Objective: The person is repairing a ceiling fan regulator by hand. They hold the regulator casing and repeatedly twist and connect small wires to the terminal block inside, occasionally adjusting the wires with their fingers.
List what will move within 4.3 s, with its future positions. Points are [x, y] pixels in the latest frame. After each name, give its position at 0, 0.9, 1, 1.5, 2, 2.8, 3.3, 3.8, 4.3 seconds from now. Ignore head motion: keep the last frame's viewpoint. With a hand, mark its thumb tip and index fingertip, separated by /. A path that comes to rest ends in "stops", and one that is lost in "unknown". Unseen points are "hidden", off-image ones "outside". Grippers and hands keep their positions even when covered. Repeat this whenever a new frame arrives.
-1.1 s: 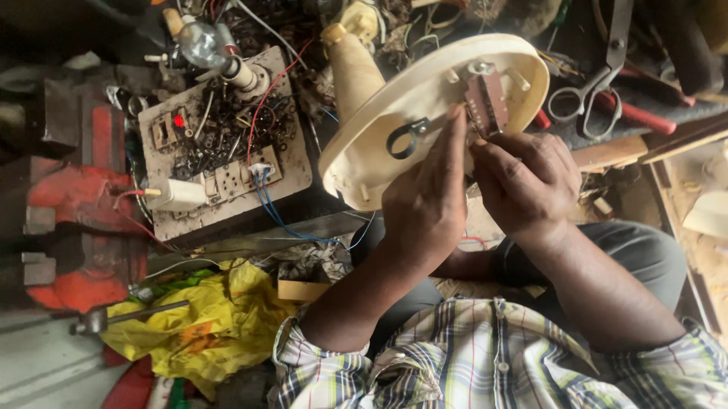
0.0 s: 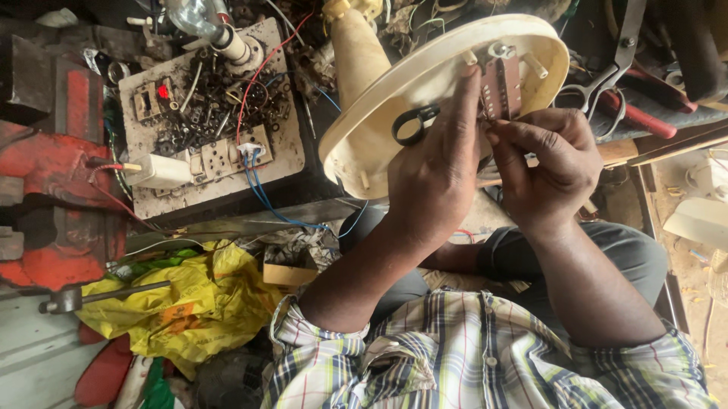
red wire with yellow sleeve: hidden hidden hidden [459, 101] [456, 104] [454, 109] [456, 114] [453, 126] [455, 113]
left hand: [478, 126]/[463, 75] [479, 132]/[469, 96] [480, 133]/[471, 101] [476, 139]/[478, 102] [482, 138]/[469, 140] [477, 164]/[463, 165] [480, 185]/[467, 177] [485, 195]/[476, 181] [398, 118]/[371, 75]
right hand: [494, 133]/[502, 128] [495, 136]/[504, 135] [498, 133]/[504, 133] [499, 136]/[503, 135] [499, 134]/[512, 133] [488, 153]/[479, 133] [488, 174]/[479, 146] [485, 167]/[482, 152] [474, 151]/[477, 149]

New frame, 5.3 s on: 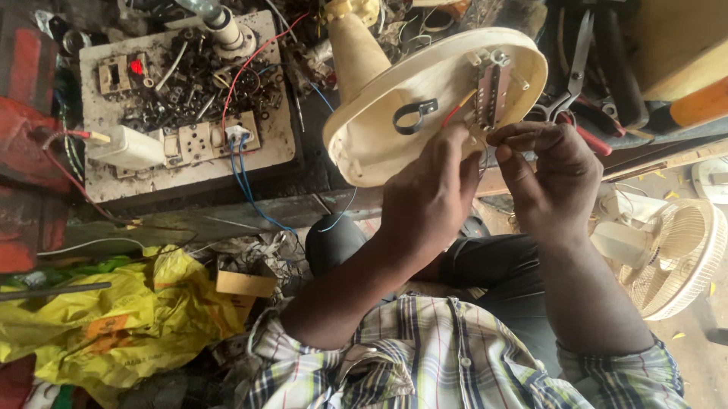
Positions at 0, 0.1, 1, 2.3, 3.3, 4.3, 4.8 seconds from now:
thin pale yellow wire: [479, 139] [481, 138] [478, 137] [482, 155] [482, 149] [465, 161] [500, 161]
left hand: [479, 160]/[462, 130] [479, 149]/[467, 124] [470, 140]/[458, 110] [468, 168]/[490, 131] [468, 134]/[477, 124] [472, 132]/[461, 117] [489, 141]/[497, 113]
right hand: [502, 149]/[511, 150] [503, 150]/[516, 149] [508, 154]/[509, 161] [483, 176]/[493, 171] [481, 178]/[494, 154] [453, 190]/[462, 167] [494, 174]/[524, 145]

